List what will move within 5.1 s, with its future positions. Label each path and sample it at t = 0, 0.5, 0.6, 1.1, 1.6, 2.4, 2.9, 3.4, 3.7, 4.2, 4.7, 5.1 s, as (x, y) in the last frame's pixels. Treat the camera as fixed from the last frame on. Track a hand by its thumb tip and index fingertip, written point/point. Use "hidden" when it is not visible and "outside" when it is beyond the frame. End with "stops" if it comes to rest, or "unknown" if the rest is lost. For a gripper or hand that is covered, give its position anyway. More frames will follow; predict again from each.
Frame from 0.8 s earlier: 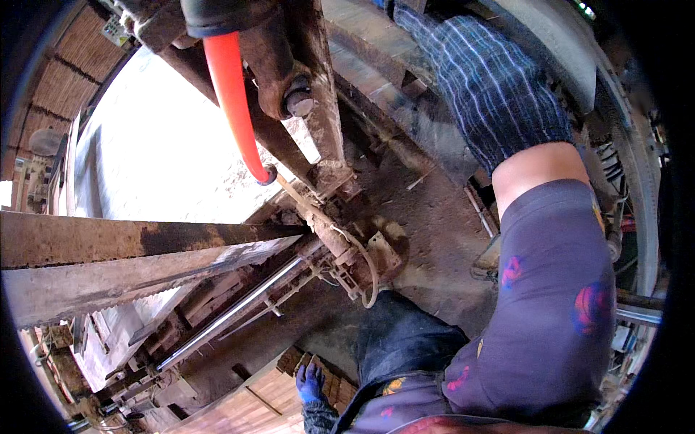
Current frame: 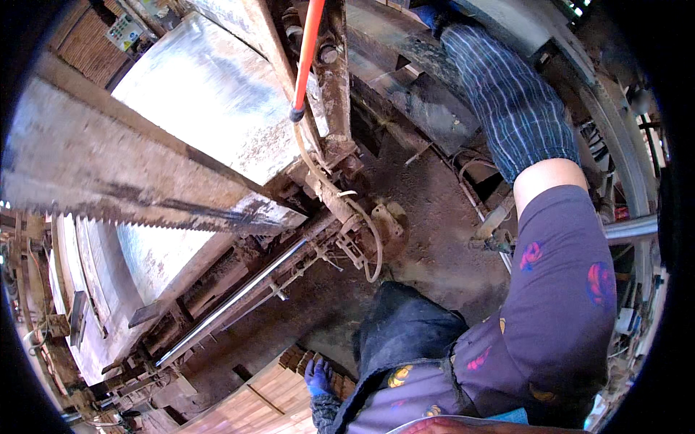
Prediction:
left hand: (319, 362)/(312, 357) (305, 360)/(298, 354) (303, 359)/(295, 352) (299, 357)/(291, 348) (312, 359)/(304, 350) (322, 317)/(317, 313) (318, 304)/(313, 300) (305, 313)/(299, 308) (311, 345)/(306, 337) (342, 350)/(338, 340) (456, 314)/(459, 314) (506, 279)/(503, 277)
right hand: (394, 4)/(405, 2) (380, 20)/(386, 25) (385, 17)/(383, 27) (388, 154)/(391, 124) (536, 301)/(582, 210) outside unknown

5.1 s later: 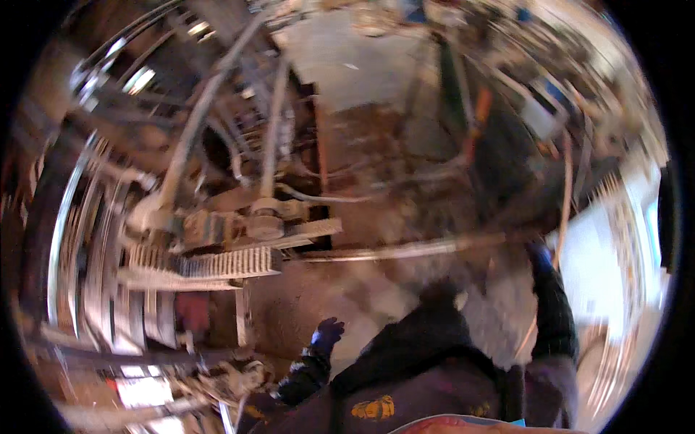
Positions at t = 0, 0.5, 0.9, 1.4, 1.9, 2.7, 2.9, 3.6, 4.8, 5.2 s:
long wooden stick: (565, 212) (575, 179) (544, 143) (497, 102) (445, 69) outside outside outside hidden hidden
left hand: (337, 314)/(342, 312) (397, 294)/(387, 284) (406, 252)/(400, 247) (385, 168)/(381, 163) (369, 86)/(371, 89) (364, 27)/(365, 27) (354, 17)/(350, 15) (344, 29)/(342, 31) (320, 33)/(318, 35) (289, 31)/(289, 32)
right hand: (539, 247)/(538, 238) (549, 185)/(549, 182) (559, 213)/(559, 212) (557, 172)/(560, 173) (431, 67)/(429, 72) outside outside outside unknown

